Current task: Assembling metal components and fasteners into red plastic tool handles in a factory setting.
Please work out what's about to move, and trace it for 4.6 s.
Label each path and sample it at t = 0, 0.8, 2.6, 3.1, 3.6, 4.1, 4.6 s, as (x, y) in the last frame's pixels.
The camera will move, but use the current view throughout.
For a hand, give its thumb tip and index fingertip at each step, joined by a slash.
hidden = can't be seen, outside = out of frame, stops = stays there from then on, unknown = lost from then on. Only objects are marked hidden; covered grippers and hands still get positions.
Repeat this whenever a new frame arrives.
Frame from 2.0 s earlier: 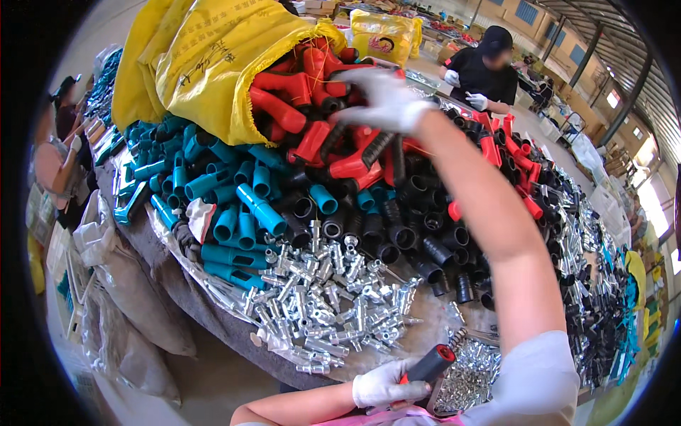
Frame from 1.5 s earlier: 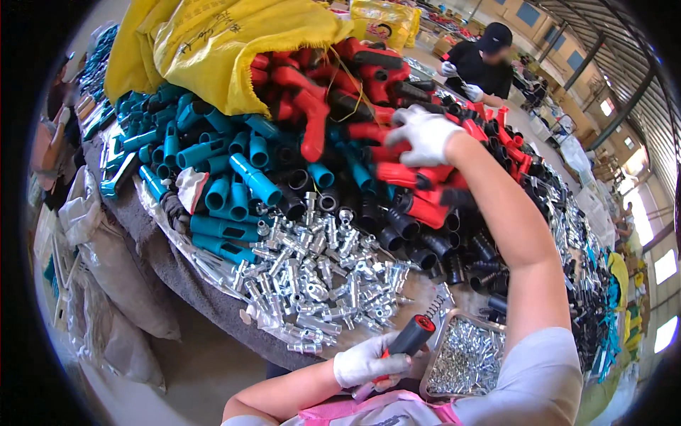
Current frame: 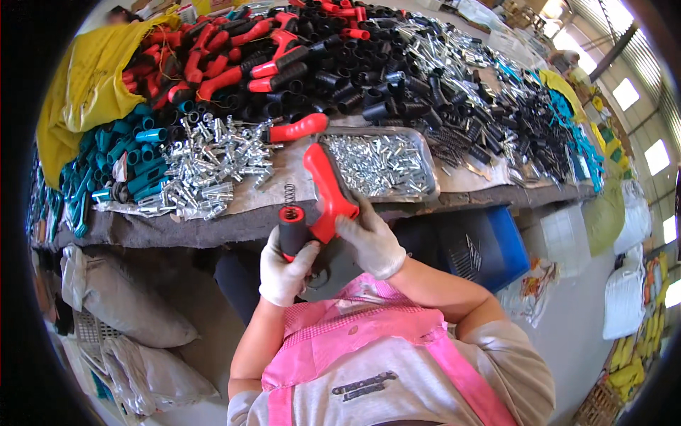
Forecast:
red and black tool barrel with spring: (293, 232) (330, 306) (333, 276) (321, 274) (253, 215) (228, 234) (296, 242)
red pistol-grip handle: (330, 194) (395, 261) (371, 256) (365, 248) (334, 243) (296, 263) (282, 292)
left hand: (314, 246)/(304, 231) (339, 324)/(336, 303) (331, 288)/(326, 267) (322, 289)/(320, 264) (231, 229)/(195, 198) (201, 227)/(212, 215) (290, 245)/(306, 224)
right hand: (338, 220)/(340, 186) (401, 279)/(390, 257) (399, 259)/(365, 232) (390, 256)/(370, 220) (327, 265)/(320, 230) (267, 198)/(263, 192) (322, 177)/(313, 153)

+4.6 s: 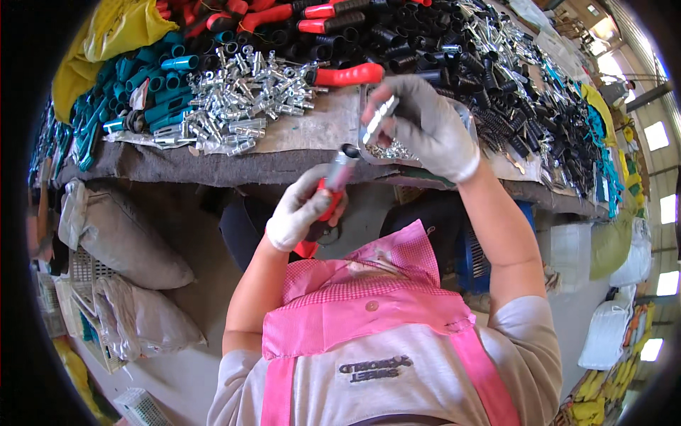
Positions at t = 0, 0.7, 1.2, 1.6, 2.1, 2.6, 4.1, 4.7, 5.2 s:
red and black tool barrel with spring: (331, 194) (357, 203) (375, 212) (371, 228) (373, 234) (347, 218) hidden hidden hidden
red pistol-grip handle: (306, 247) (337, 252) (295, 232) (283, 242) (285, 253) (343, 274) hidden hidden hidden
silver metal nozzle: (379, 119) (381, 144) (414, 183) (447, 205) (446, 208) (330, 97) hidden hidden hidden
black ribbed sleeve: hidden hidden (438, 174) (420, 219) (420, 224) (332, 138) hidden hidden hidden
left hand: (327, 196)/(343, 177) (360, 191)/(372, 187) (383, 212)/(389, 205) (390, 237)/(388, 225) (390, 243)/(389, 234) (340, 189)/(346, 175) (329, 197)/(336, 196) (338, 213)/(336, 209) (332, 210)/(330, 210)
right hand: (382, 126)/(376, 100) (472, 105)/(482, 91) (465, 186)/(452, 170) (444, 199)/(430, 158) (443, 242)/(429, 168) (365, 264)/(365, 200) (340, 230)/(347, 224) (348, 236)/(349, 234) (345, 232)/(345, 227)

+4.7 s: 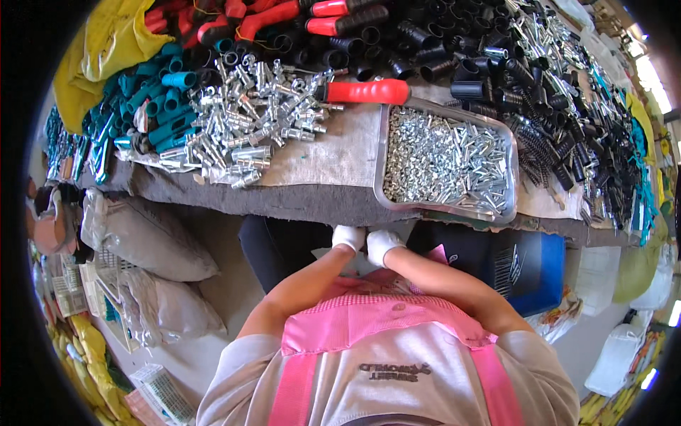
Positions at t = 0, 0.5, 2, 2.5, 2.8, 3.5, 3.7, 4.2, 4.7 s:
right hand: (371, 252)/(373, 248) (368, 248)/(368, 242) (359, 254)/(364, 241) (364, 255)/(364, 238) (362, 247)/(361, 232) (363, 260)/(368, 247) (365, 251)/(369, 241) (364, 250)/(371, 242) (363, 235)/(362, 231)

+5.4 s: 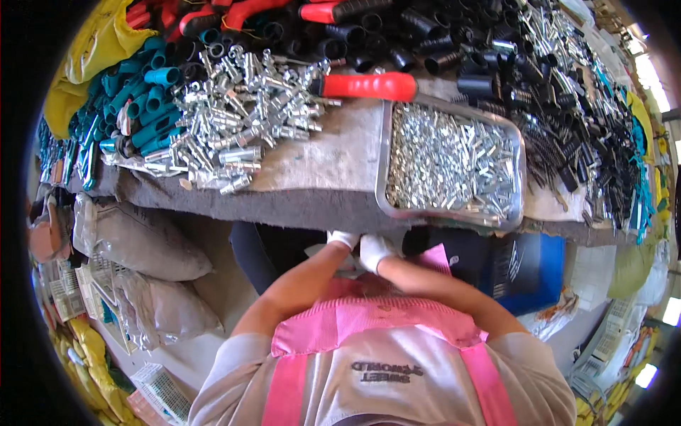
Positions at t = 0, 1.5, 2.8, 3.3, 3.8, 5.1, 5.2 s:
left hand: (363, 221)/(357, 211) (353, 225)/(351, 227) (355, 221)/(354, 216) (353, 218)/(351, 214) (352, 219)/(352, 211) (353, 219)/(350, 215) (356, 216)/(354, 210)

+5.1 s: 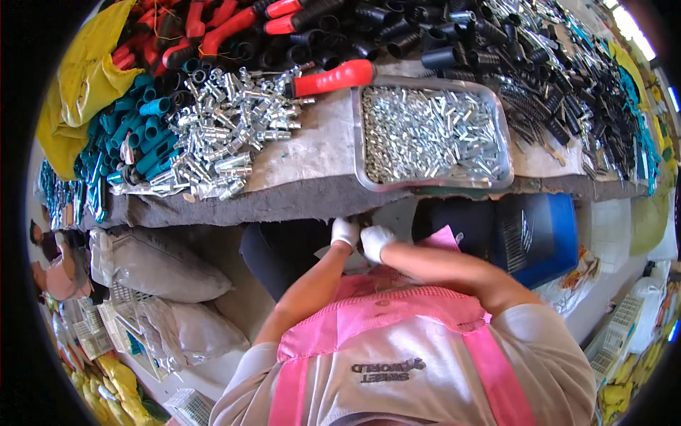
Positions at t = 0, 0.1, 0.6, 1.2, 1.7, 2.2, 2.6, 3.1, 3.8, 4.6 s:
left hand: (354, 212)/(351, 210) (356, 209)/(354, 204) (355, 218)/(352, 213) (355, 216)/(352, 211) (351, 211)/(349, 203) (408, 216)/(413, 217) (463, 239)/(467, 240) (439, 234)/(443, 231) (411, 224)/(414, 219) (352, 205)/(357, 207)
right hand: (363, 244)/(366, 240) (361, 241)/(365, 236) (368, 239)/(371, 236) (366, 243)/(370, 238) (362, 240)/(363, 233) (335, 213)/(339, 205) (356, 233)/(358, 217) (378, 251)/(386, 227) (376, 256)/(384, 230) (368, 249)/(366, 233)

